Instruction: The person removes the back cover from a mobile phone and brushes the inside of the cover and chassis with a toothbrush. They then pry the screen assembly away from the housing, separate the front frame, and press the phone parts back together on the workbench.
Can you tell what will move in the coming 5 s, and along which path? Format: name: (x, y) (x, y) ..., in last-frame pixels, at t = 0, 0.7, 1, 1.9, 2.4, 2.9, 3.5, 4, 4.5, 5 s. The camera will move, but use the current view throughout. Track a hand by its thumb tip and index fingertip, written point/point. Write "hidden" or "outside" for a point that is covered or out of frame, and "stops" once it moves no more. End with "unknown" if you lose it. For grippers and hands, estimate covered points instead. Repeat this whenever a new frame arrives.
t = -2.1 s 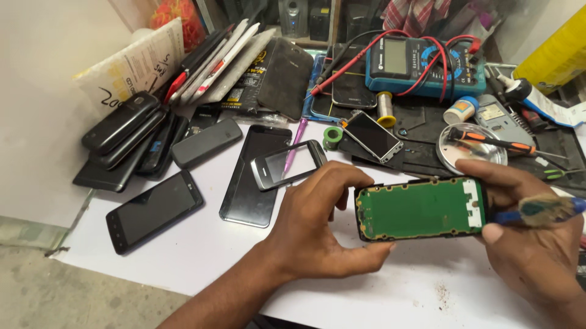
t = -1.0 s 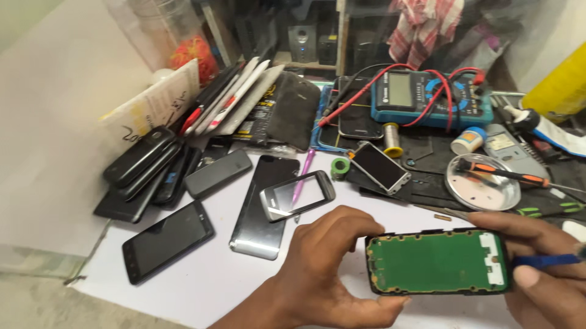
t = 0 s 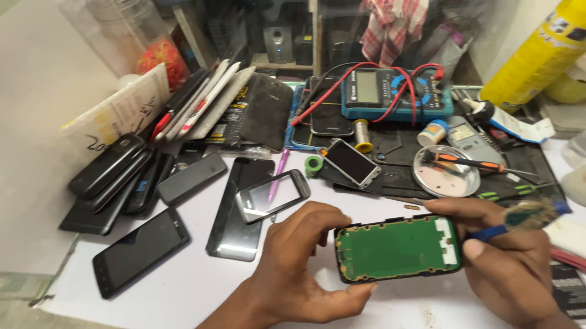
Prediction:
phone chassis with green circuit board: (398, 248) (396, 241) (396, 242) (397, 237) (383, 226) (381, 219) (371, 227) (366, 266) stops
blue toothbrush: (508, 226) (499, 216) (502, 214) (507, 212) (457, 202) (433, 201) (420, 210) (409, 231) (417, 204) (437, 232)
left hand: (366, 286)/(346, 223) (358, 279)/(341, 214) (356, 280)/(341, 214) (359, 272)/(344, 210) (356, 261)/(335, 208) (356, 243)/(334, 193) (277, 200)/(258, 146) (299, 161)/(290, 125) (298, 171)/(299, 145) (307, 169)/(308, 139)
right hand: (474, 248)/(445, 228) (467, 243)/(447, 233) (470, 244)/(448, 234) (474, 234)/(443, 215) (437, 231)/(419, 183) (415, 238)/(406, 180) (398, 246)/(391, 188) (407, 260)/(386, 214) (428, 209)/(423, 190) (457, 204)/(459, 176)

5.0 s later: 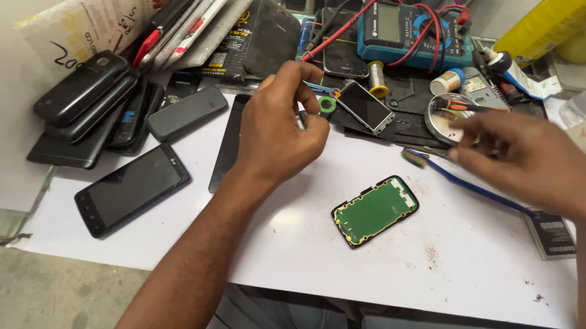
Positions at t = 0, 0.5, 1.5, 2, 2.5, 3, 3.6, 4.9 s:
small LCD screen with metal rim: (364, 106) (363, 103) (444, 106) (405, 163) (390, 197) (386, 200) (387, 203) (384, 206)
left hand: (310, 115)/(315, 80) (320, 120)/(324, 78) (362, 232)/(389, 159) (290, 104)/(294, 73) (299, 106)/(304, 93) (329, 143)/(332, 113) (342, 194)/(339, 154) (338, 211)/(339, 166)
right hand: (449, 160)/(453, 134) (366, 127)/(381, 97) (440, 132)/(459, 99) (413, 198)/(417, 134) (413, 230)/(396, 163) (412, 233)/(395, 164) (414, 234)/(396, 166) (412, 238)/(395, 176)

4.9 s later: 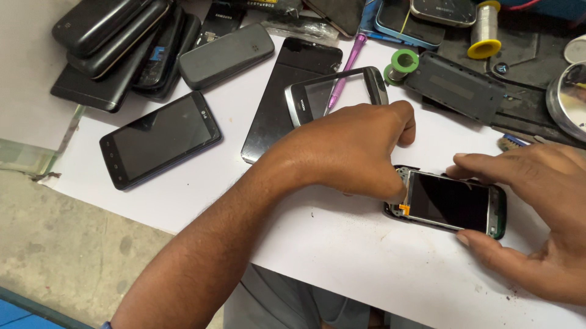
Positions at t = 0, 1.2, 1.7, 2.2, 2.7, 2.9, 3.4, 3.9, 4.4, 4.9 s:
phone chassis with green circuit board: (444, 202) (436, 199) (424, 172) (416, 153) (438, 192) (433, 193) (466, 163) (457, 165) (449, 173) (442, 175)
small LCD screen with metal rim: (449, 202) (443, 196) (443, 195) (442, 193) (441, 191) (439, 191) (467, 165) (456, 166) (446, 175) (439, 177)
left hand: (384, 196)/(394, 142) (417, 185)/(402, 135) (426, 117)/(416, 90) (438, 105)/(429, 62) (415, 116)/(414, 77) (410, 110)/(408, 70) (395, 140)/(402, 134) (400, 172)/(406, 149) (389, 183)/(393, 163) (382, 184)/(389, 165)
right hand: (467, 239)/(463, 163) (440, 249)/(415, 210) unknown

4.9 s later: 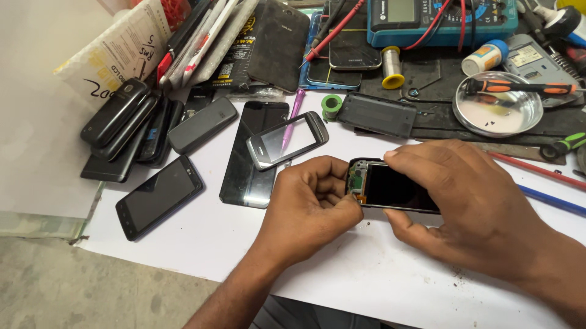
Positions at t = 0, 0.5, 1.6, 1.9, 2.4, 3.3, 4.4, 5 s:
phone chassis with green circuit board: (396, 186) (397, 185) (394, 157) (408, 142) (395, 169) (392, 190) stops
small LCD screen with metal rim: (400, 187) (403, 187) (400, 159) (415, 144) (402, 169) (396, 190) stops
Nokia front frame with clear window: (287, 140) (287, 140) (287, 140) (287, 140) (298, 129) (296, 133) (405, 150) (426, 135)
left hand: (355, 203)/(360, 185) (352, 200)/(359, 176) (361, 144)/(355, 114) (324, 111)/(314, 89) (293, 141)/(277, 77) (298, 157)/(277, 91) (362, 177)/(361, 73) (365, 187)/(359, 75)
right hand: (391, 218)/(394, 155) (389, 218)/(394, 152) (392, 174)/(399, 117) (404, 149)/(419, 95) (398, 183)/(395, 117) (392, 222)/(387, 156) (430, 188)/(445, 113) (448, 169)/(476, 96)

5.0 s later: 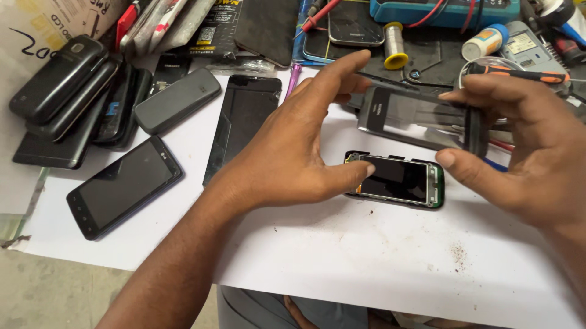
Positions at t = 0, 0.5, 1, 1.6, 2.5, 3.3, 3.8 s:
Nokia front frame with clear window: (423, 121) (443, 87) (417, 125) (415, 126) (409, 128) stops
left hand: (360, 174)/(360, 52) (347, 190)/(364, 83) (352, 165)/(356, 63) (365, 152)/(351, 62) (350, 155)/(351, 58) (335, 144)/(345, 53) (337, 148)/(350, 58)
right hand: (440, 156)/(473, 82) (462, 129)/(501, 66) (438, 157)/(460, 89) (437, 161)/(453, 97) (420, 169)/(449, 97) (415, 172)/(446, 97) (415, 173)/(442, 98)

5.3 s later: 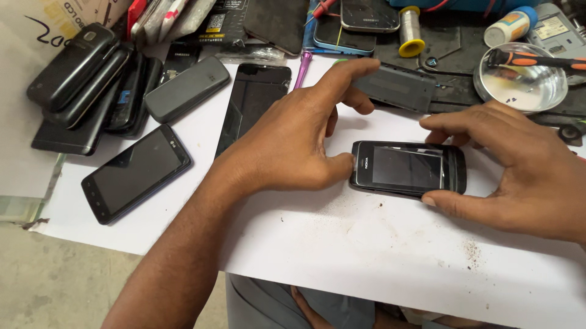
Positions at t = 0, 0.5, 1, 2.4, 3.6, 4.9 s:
phone chassis with green circuit board: (406, 174) (406, 174) (406, 174) (405, 175) (414, 142) (416, 148)
Nokia front frame with clear window: (408, 167) (409, 168) (406, 169) (408, 169) (415, 133) (414, 139)
left hand: (340, 163)/(372, 58) (339, 162)/(369, 52) (348, 184)/(380, 76) (360, 186)/(380, 153) (392, 144)/(386, 126) (398, 148)/(397, 135)
right hand: (434, 204)/(430, 123) (431, 207)/(433, 121) (424, 211)/(424, 126) (427, 203)/(425, 151) (432, 154)/(432, 127) (413, 154)/(420, 135)

